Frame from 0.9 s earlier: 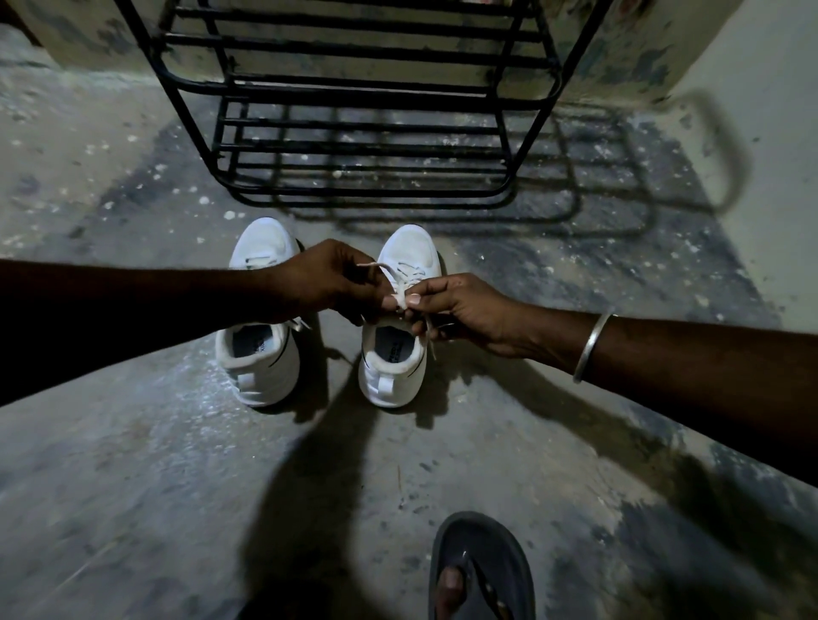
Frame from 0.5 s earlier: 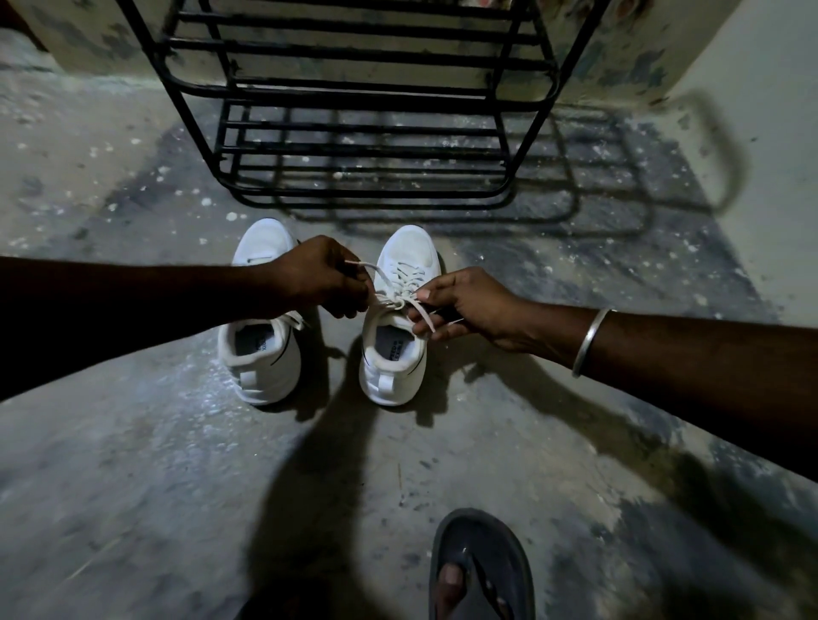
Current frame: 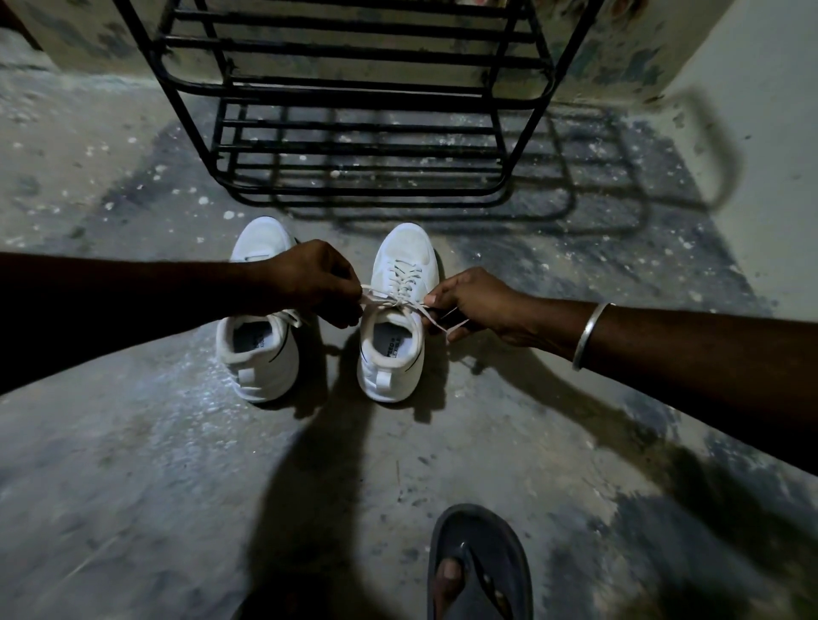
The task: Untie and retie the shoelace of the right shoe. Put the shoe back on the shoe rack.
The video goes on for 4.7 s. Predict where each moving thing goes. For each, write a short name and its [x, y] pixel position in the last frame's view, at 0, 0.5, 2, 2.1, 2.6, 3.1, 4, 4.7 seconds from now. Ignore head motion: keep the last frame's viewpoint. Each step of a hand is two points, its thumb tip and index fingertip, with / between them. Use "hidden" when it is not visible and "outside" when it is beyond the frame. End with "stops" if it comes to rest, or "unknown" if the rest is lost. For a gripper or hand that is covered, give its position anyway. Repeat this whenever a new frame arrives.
white sneaker: [397, 313] [397, 313] [397, 313] [397, 313] [398, 313] [394, 313] [383, 296] [401, 301]
white sneaker: [261, 316] [261, 316] [261, 316] [261, 316] [261, 316] [259, 310] [298, 303] [330, 306]
left hand: [355, 295]/[355, 303] [348, 295]/[347, 304] [376, 283]/[369, 292] [379, 281]/[369, 294] [369, 328]/[360, 313] [284, 331]/[243, 292] [297, 334]/[292, 329] [337, 336]/[326, 331]
right hand: [429, 301]/[422, 310] [440, 303]/[430, 314] [407, 310]/[412, 306] [408, 307]/[415, 307] [382, 347]/[396, 325] [396, 347]/[401, 328] [409, 324]/[406, 288] [396, 330]/[423, 297]

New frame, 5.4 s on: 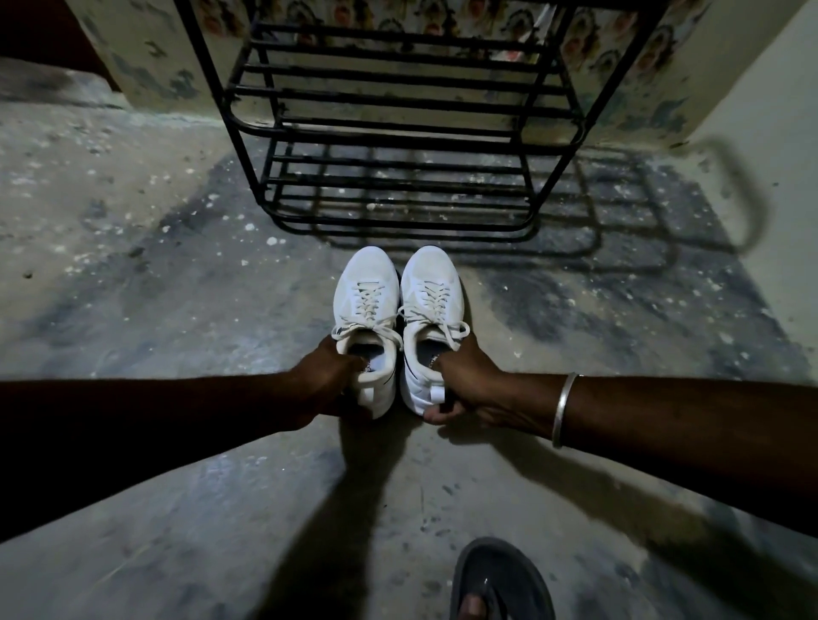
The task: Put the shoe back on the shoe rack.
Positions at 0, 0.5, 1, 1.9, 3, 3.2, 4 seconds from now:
white sneaker: [432, 330] [432, 297] [454, 225] hidden outside outside outside
white sneaker: [366, 331] [363, 298] [366, 221] hidden outside outside outside
white shoelace: [432, 320] [433, 288] [456, 206] hidden outside outside outside
left hand: [368, 361]/[376, 340] [377, 330]/[374, 312] [347, 279]/[370, 242] unknown
right hand: [435, 365]/[434, 342] [445, 336]/[432, 305] [469, 272]/[452, 227] unknown

